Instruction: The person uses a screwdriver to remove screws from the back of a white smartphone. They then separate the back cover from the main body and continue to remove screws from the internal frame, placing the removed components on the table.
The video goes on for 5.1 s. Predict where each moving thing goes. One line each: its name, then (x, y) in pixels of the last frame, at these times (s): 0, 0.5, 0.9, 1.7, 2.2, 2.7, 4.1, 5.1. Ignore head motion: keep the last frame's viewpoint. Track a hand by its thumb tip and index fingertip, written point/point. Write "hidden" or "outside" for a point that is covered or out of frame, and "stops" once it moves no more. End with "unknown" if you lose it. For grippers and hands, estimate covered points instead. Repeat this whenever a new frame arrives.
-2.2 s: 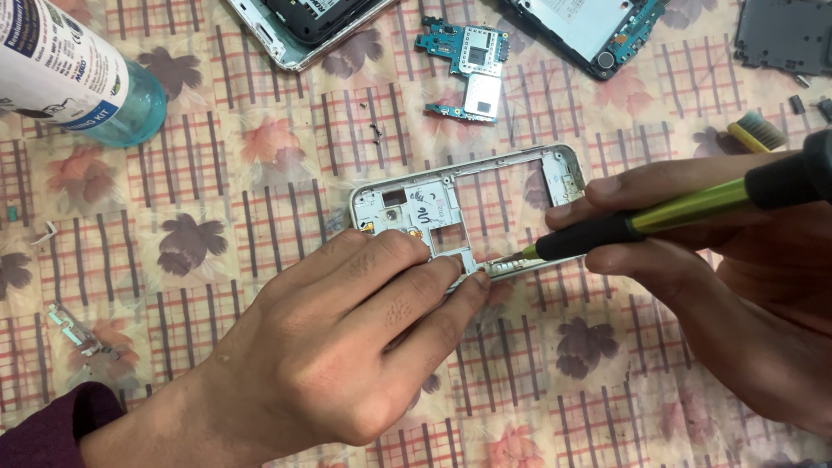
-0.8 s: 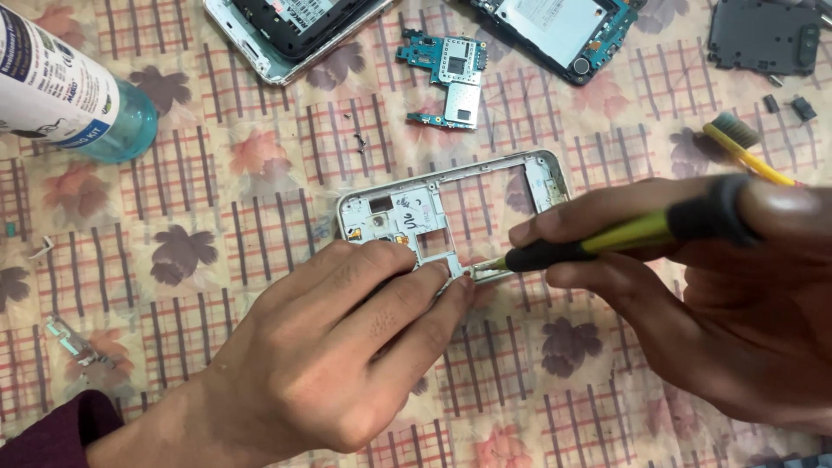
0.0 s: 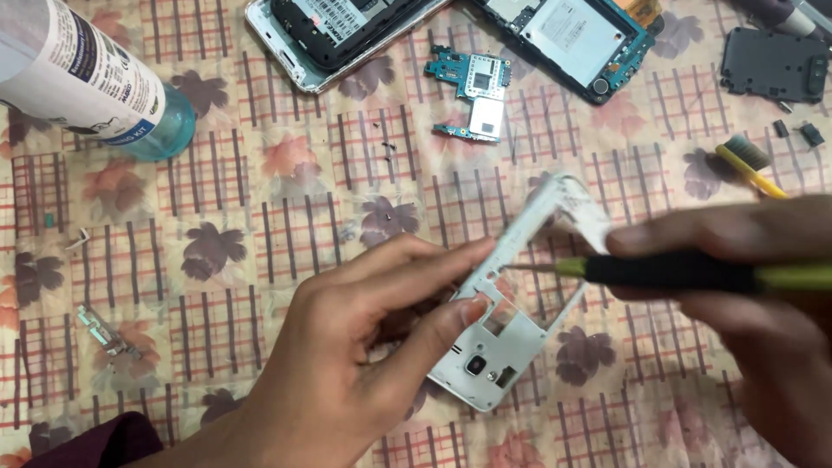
white smartphone mid-frame: (517, 292) (505, 296) (506, 296) (506, 294) (509, 295) (502, 294) (462, 232) (463, 231)
green and black screwdriver: (709, 274) (651, 240) (643, 236) (575, 234) (578, 214) (621, 233) (754, 231) (679, 234)
left hand: (468, 318)/(488, 255) (500, 411)/(466, 269) (502, 409)/(475, 279) (499, 393)/(465, 293) (495, 395)/(466, 295) (489, 395)/(466, 245) (462, 294)/(453, 290) (480, 303)/(443, 299)
right hand: (693, 268)/(690, 214) (589, 262)/(588, 203) (587, 254)/(590, 199) (552, 270)/(567, 196) (565, 263)/(557, 183) (573, 263)/(572, 202) (711, 239)/(699, 193) (601, 243)/(603, 191)

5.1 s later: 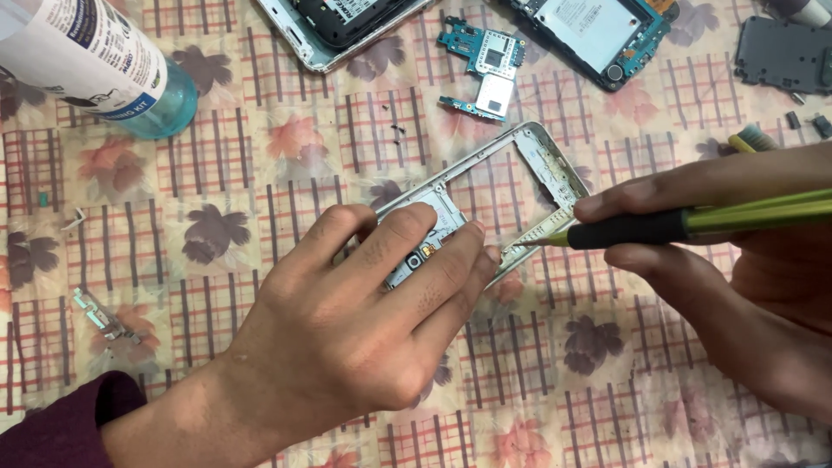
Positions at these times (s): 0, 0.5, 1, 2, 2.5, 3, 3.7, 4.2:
green and black screwdriver: (689, 225) (671, 234) (654, 229) (700, 195) (643, 244) (667, 216) (624, 241) (587, 154)
left hand: (486, 292)/(448, 287) (473, 278)/(455, 274) (478, 285)/(459, 270) (489, 287)/(450, 283) (472, 285)/(448, 269) (471, 281)/(447, 269) (476, 278)/(442, 271) (466, 276)/(464, 265)
right hand: (609, 234)/(613, 181) (593, 242)/(597, 194) (591, 252)/(581, 216) (631, 218)/(609, 198) (592, 264)/(578, 208) (605, 242)/(595, 193) (553, 236)/(568, 208) (558, 208)/(557, 183)

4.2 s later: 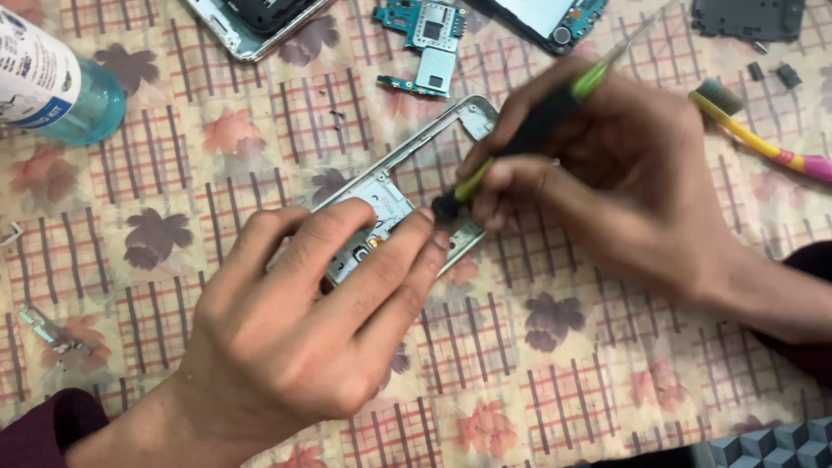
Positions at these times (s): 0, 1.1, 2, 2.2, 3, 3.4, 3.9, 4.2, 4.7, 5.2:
white smartphone mid-frame: (416, 202) (423, 204) (447, 206) (441, 234) (468, 261) (473, 273) (467, 294) (481, 298) (482, 277) (479, 285)
green and black screwdriver: (539, 124) (596, 237) (716, 158) (666, 155) (539, 315) (514, 334) (510, 336) (655, 325) (639, 2) (539, 213)
left hand: (423, 260)/(421, 248) (431, 267)/(409, 261) (372, 255)/(411, 168) (398, 269)/(436, 177) (427, 307)/(450, 171) (433, 324)/(465, 194) (423, 311)/(470, 241) (432, 311)/(476, 248) (438, 304)/(458, 214) (450, 304)/(450, 193)
right hand: (515, 182)/(512, 156) (523, 253)/(526, 210) (642, 178)/(642, 140) (602, 204)/(591, 164) (510, 311)/(490, 233) (499, 280)/(508, 255) (534, 271)/(540, 249) (587, 312)/(582, 248) (625, 91)/(608, 93) (508, 278)/(503, 230)

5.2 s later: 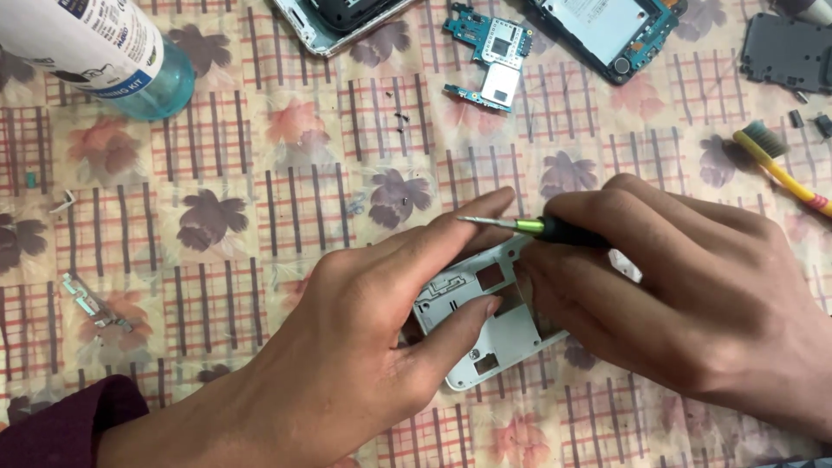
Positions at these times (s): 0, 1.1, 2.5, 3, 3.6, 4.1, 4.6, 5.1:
white smartphone mid-frame: (517, 299) (524, 312) (510, 360) (495, 386) (495, 393) (496, 388) (497, 381) (483, 390)
green and black screwdriver: (578, 234) (575, 201) (557, 250) (546, 301) (542, 313) (536, 305) (536, 307) (530, 313)
left hand: (493, 315)/(504, 207) (479, 310)/(502, 270) (472, 336)/(453, 321) (477, 377)/(446, 367) (460, 389)/(447, 372) (457, 379)/(444, 361) (507, 344)/(476, 325) (468, 390)/(437, 363)
right hand: (540, 295)/(542, 248) (574, 274)/(543, 232) (529, 315)/(513, 267) (507, 349)/(496, 306) (527, 363)/(498, 316) (515, 367)/(496, 308) (530, 377)/(497, 299) (519, 377)/(493, 310)

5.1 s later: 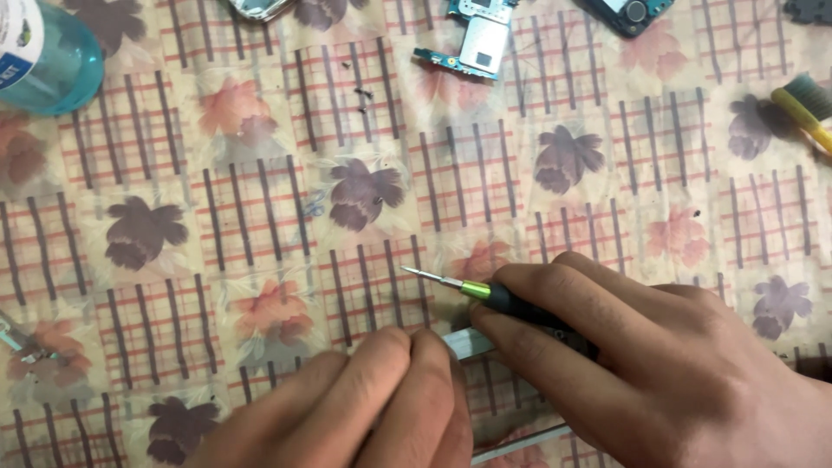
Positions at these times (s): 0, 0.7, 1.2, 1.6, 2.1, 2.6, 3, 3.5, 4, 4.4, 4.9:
white smartphone mid-frame: (476, 395) (475, 396) (484, 427) (438, 401) (457, 389) (478, 387) (455, 375) (448, 367) (415, 372) (434, 373) (456, 373)
green and black screwdriver: (526, 309) (500, 316) (516, 303) (511, 296) (507, 297) (497, 294) (487, 289) stops
left hand: (460, 393)/(426, 364) (442, 389)/(402, 372) (401, 403)/(381, 357) (443, 419)/(421, 318) (425, 379)/(396, 357) (425, 339)/(401, 311) (373, 344)/(333, 327) (381, 327)/(339, 317) (375, 405)/(361, 317) (400, 388)/(379, 339) (369, 321)/(353, 279)
right hand: (515, 382)/(485, 307) (508, 391)/(485, 328) (520, 418)/(480, 300) (524, 355)/(473, 287) (528, 354)/(475, 288) (518, 340)/(476, 294) (517, 322)/(477, 289) (511, 318)/(476, 284) (510, 325)/(453, 267) (518, 322)/(462, 275) (516, 322)/(479, 283)

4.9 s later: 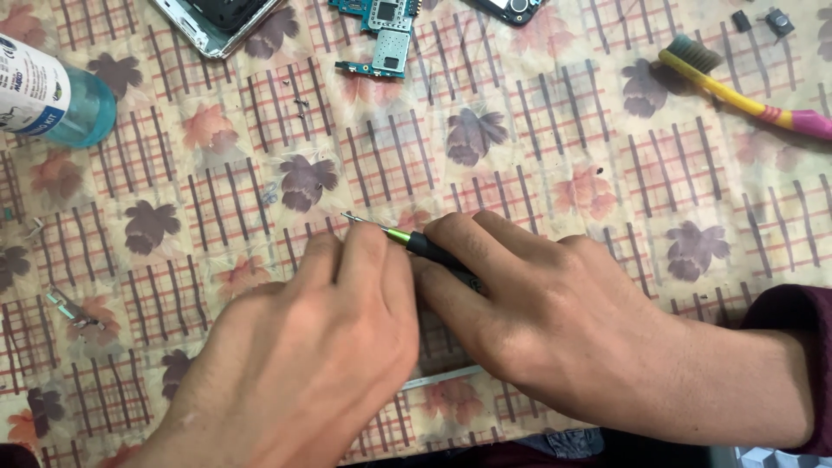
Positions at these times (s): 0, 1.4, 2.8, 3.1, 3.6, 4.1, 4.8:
white smartphone mid-frame: (421, 338) (412, 172) (423, 172) (422, 182) (420, 180) (438, 150) (429, 180)
green and black screwdriver: (442, 256) (534, 181) (564, 229) (553, 230) (547, 263) (567, 203) (558, 270)
left hand: (346, 297)/(331, 263) (383, 228)/(406, 205) (400, 257)/(426, 232) (409, 275)/(435, 253) (411, 301)/(428, 259) (421, 261)/(447, 247) (424, 293)/(453, 260)
right hand: (473, 291)/(433, 256) (460, 247)/(523, 227) (490, 280)/(561, 256) (493, 274)/(562, 249) (483, 288)/(541, 284) (523, 237)/(578, 235) (495, 264)/(537, 258)

